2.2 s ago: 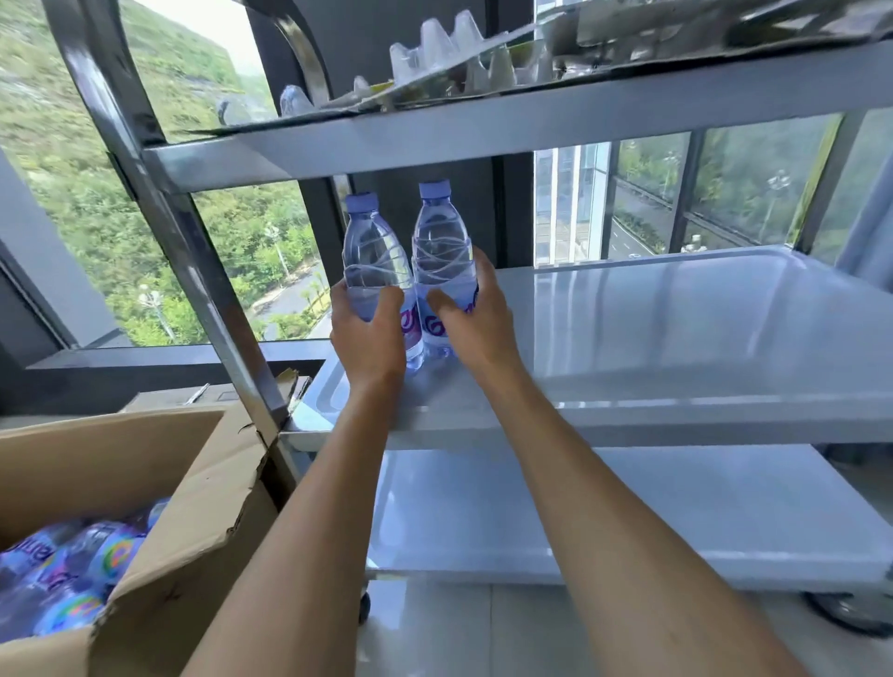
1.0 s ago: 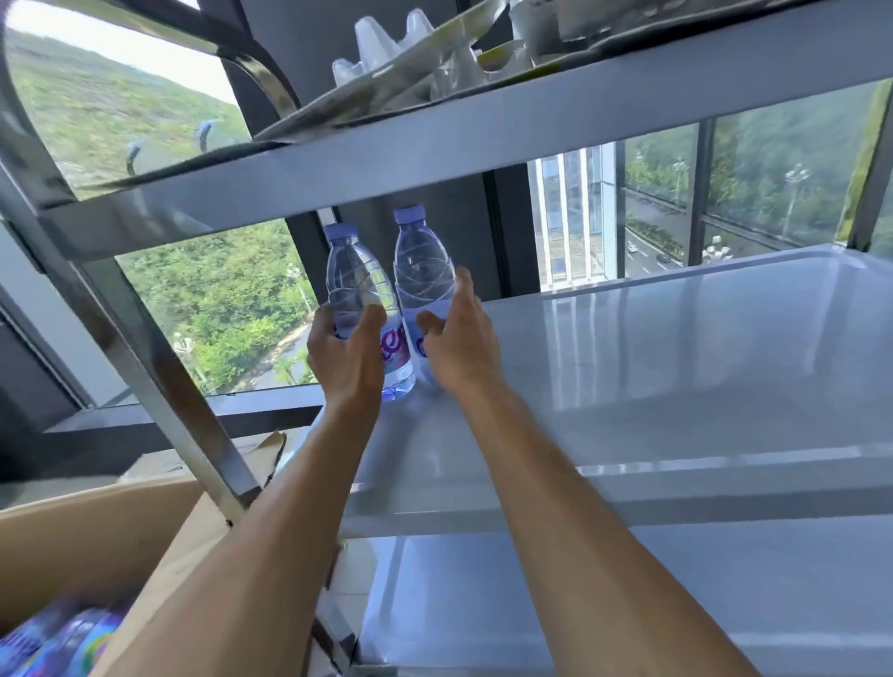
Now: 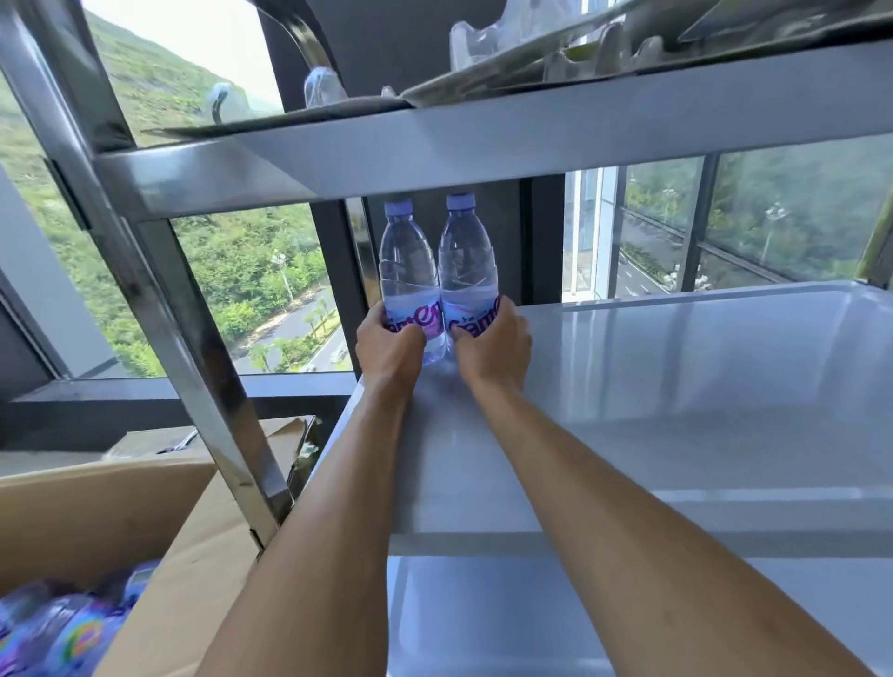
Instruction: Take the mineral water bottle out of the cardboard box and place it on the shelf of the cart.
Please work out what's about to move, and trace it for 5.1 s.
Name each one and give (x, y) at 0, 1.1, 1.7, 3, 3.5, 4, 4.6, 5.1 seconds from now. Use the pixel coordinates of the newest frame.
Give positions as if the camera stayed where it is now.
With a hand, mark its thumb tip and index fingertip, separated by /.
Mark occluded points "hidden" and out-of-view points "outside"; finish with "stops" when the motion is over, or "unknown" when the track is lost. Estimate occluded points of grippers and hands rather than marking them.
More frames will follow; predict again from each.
Ganten water bottle: hidden hidden hidden hidden outside outside outside (325, 607)
Ganten water bottle: hidden hidden hidden hidden outside outside outside (450, 602)
left hand: (420, 340)/(423, 314) (396, 348)/(390, 336) (271, 609)/(288, 585) unknown
right hand: (458, 328)/(488, 310) (455, 345)/(478, 331) (390, 590)/(372, 556) (170, 622)/(221, 594) (76, 668)/(157, 625) outside outside/(85, 660) (450, 552)/(386, 524)

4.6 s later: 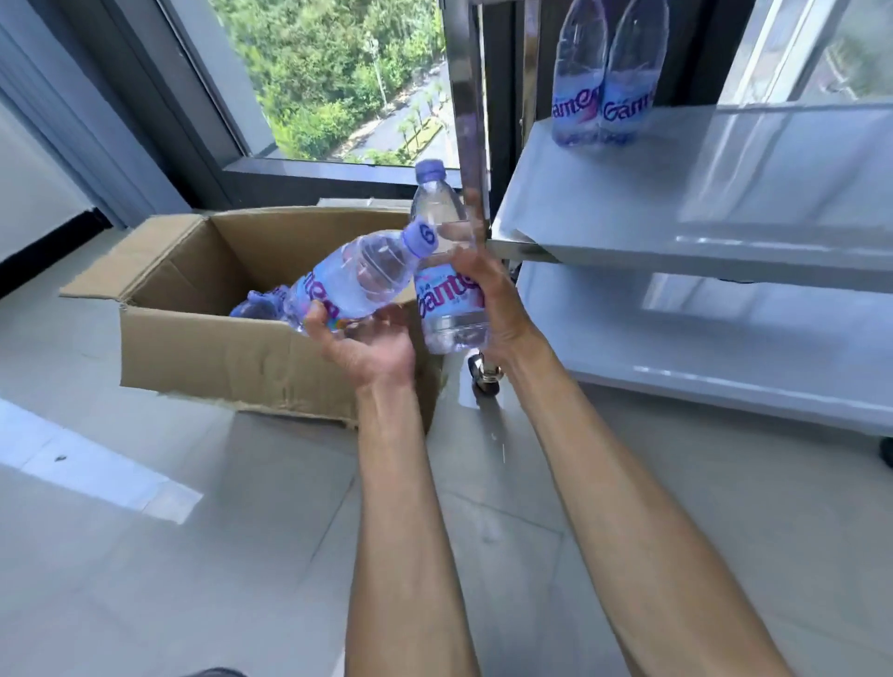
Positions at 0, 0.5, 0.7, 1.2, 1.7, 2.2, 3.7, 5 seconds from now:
Ganten water bottle: (359, 278) (530, 246) (585, 192) (602, 130) (575, 143) (579, 120) (595, 94) (576, 83)
Ganten water bottle: (445, 261) (616, 245) (663, 229) (705, 148) (667, 177) (677, 101) (666, 69) (651, 72)
left hand: (328, 292)/(347, 271) (490, 226)/(507, 227) (552, 173)/(535, 220) (570, 114)/(582, 162) (593, 129)/(610, 151) (587, 119)/(594, 132) (603, 137)/(599, 106) (578, 135)/(563, 123)
right hand: (449, 258)/(432, 250) (619, 214)/(577, 210) (679, 192)/(640, 195) (729, 102)/(699, 108) (688, 148)/(641, 158) (658, 97)/(672, 101) (642, 122)/(687, 78) (619, 138)/(668, 98)

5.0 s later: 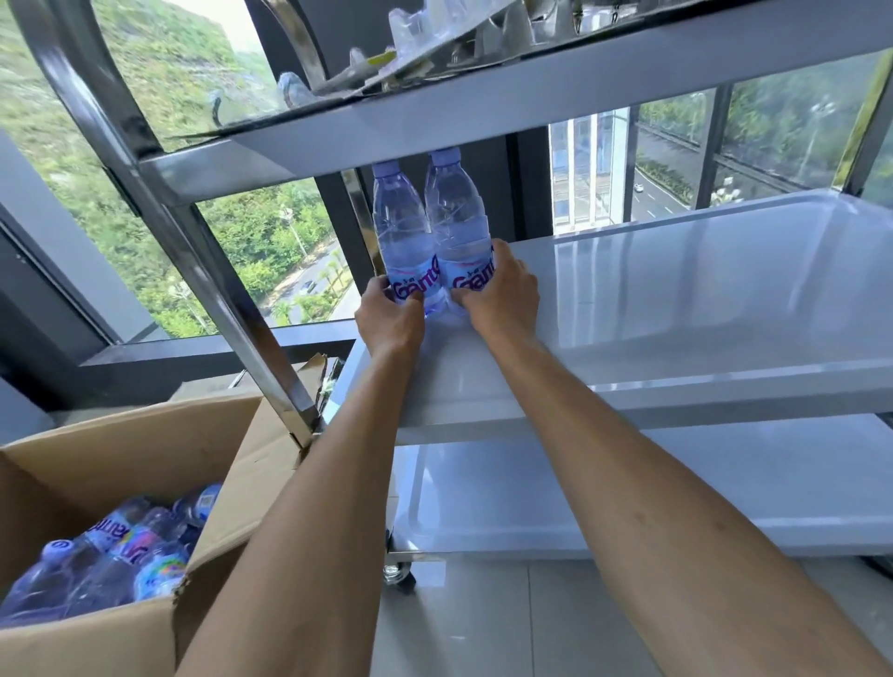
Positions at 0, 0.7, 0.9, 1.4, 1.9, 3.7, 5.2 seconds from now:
Ganten water bottle: hidden hidden hidden (131, 541) (193, 508) hidden hidden
left hand: (414, 291)/(398, 281) (272, 428)/(295, 428) (78, 482)/(118, 462) (7, 563)/(33, 549) (177, 551)/(153, 563) unknown
right hand: (454, 288)/(489, 245) (429, 393)/(419, 363) (270, 458)/(247, 460) (143, 531)/(151, 510) (187, 534)/(217, 484) unknown

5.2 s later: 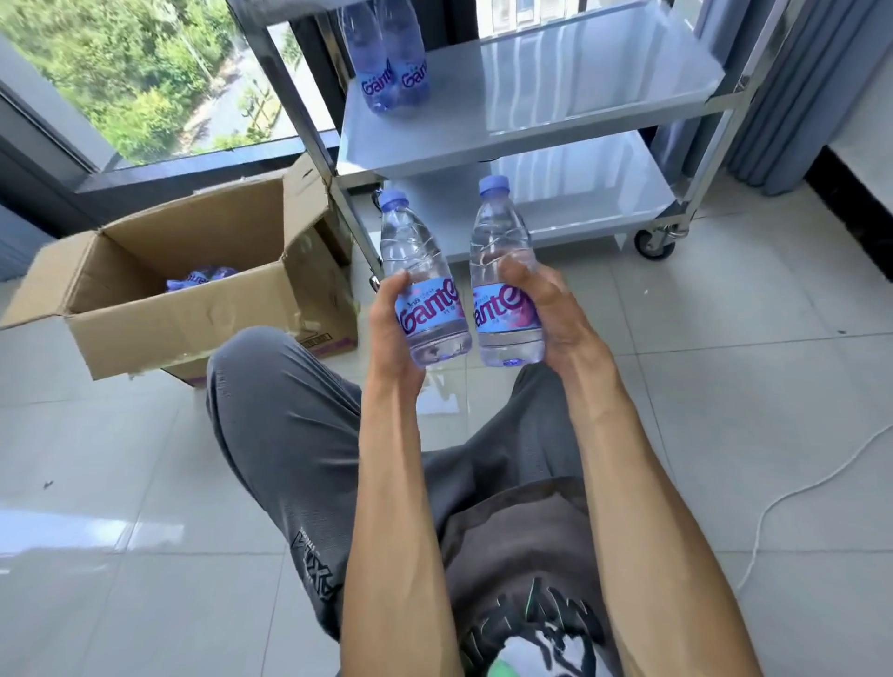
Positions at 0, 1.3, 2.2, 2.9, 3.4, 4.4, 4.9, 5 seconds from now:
Ganten water bottle: (421, 281) (391, 173) (360, 74) (365, 89) stops
Ganten water bottle: (504, 274) (453, 201) (415, 72) (406, 84) stops
left hand: (416, 272)/(439, 278) (397, 164)/(397, 186) (371, 69)/(360, 70) (363, 112)/(349, 104) (217, 236)/(215, 226) (268, 288)/(265, 295) (282, 289)/(269, 293) (282, 289)/(272, 295)
right hand: (493, 268)/(483, 271) (434, 181)/(456, 177) (399, 65)/(421, 35) (429, 123)/(431, 99) (305, 191)/(292, 182) (284, 280)/(301, 283) unknown

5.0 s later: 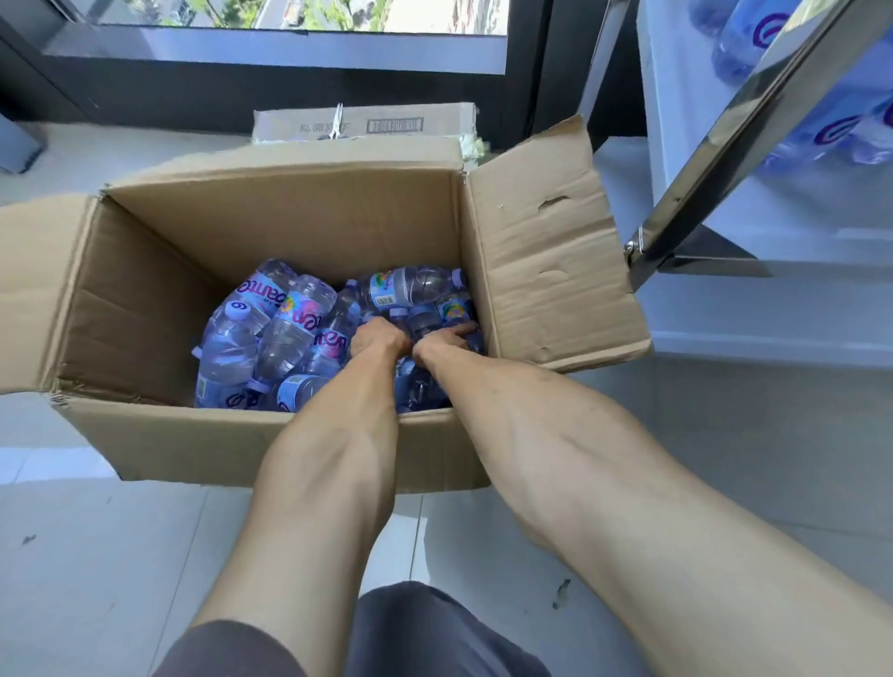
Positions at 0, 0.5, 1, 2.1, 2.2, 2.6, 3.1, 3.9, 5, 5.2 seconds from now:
Ganten water bottle: (380, 336) (365, 325) (286, 312) outside outside outside outside outside outside outside
Ganten water bottle: hidden (419, 348) (456, 316) outside outside outside outside outside outside outside
left hand: (405, 339)/(382, 336) (382, 319)/(345, 315) (214, 263)/(229, 288) outside outside outside outside outside outside outside/(853, 93)

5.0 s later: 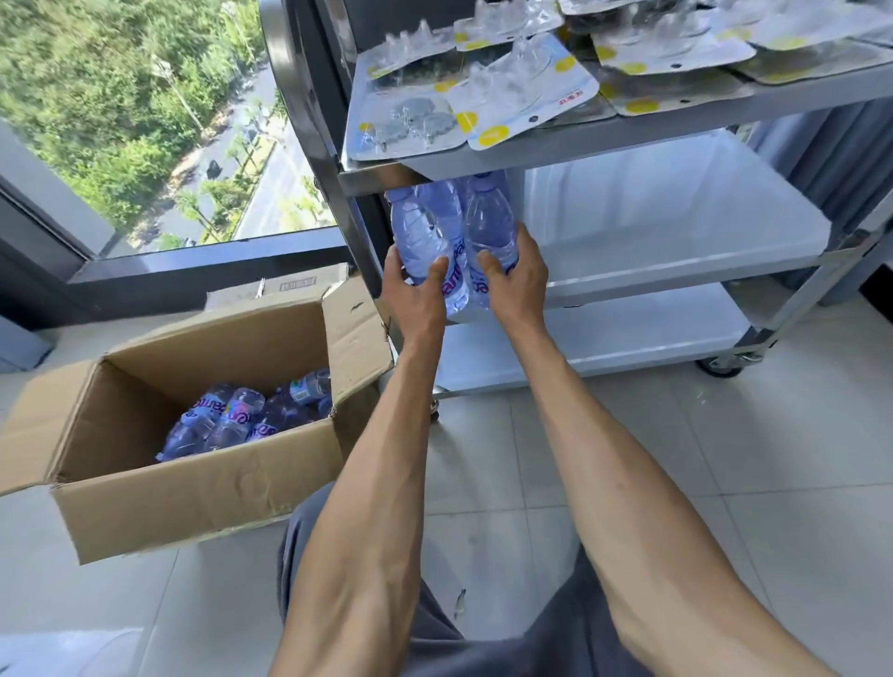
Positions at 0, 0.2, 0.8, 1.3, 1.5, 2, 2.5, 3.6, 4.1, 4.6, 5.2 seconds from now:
Ganten water bottle: (423, 247) (425, 247) (442, 235) (440, 230) (439, 229) (443, 227) (440, 242) stops
open cardboard box: (209, 419) (209, 419) (209, 419) (209, 419) (209, 419) (209, 419) (209, 419) (213, 421) (228, 465) (235, 474) (235, 474)
left hand: (444, 263)/(415, 248) (444, 264)/(408, 249) (460, 253)/(420, 234) (455, 253)/(416, 230) (455, 256)/(416, 231) (460, 258)/(418, 224) (405, 304)/(410, 294) (258, 446)/(252, 458) (276, 503)/(270, 521) (220, 495)/(177, 493) (215, 499)/(190, 488)
right hand: (486, 257)/(504, 227) (495, 249)/(508, 223) (481, 264)/(523, 228) (483, 265)/(521, 231) (483, 258)/(522, 227) (489, 260)/(522, 228) (477, 352)/(478, 318) (268, 431)/(290, 437) (310, 497)/(319, 508) (318, 474)/(335, 466) (273, 542)/(296, 518)

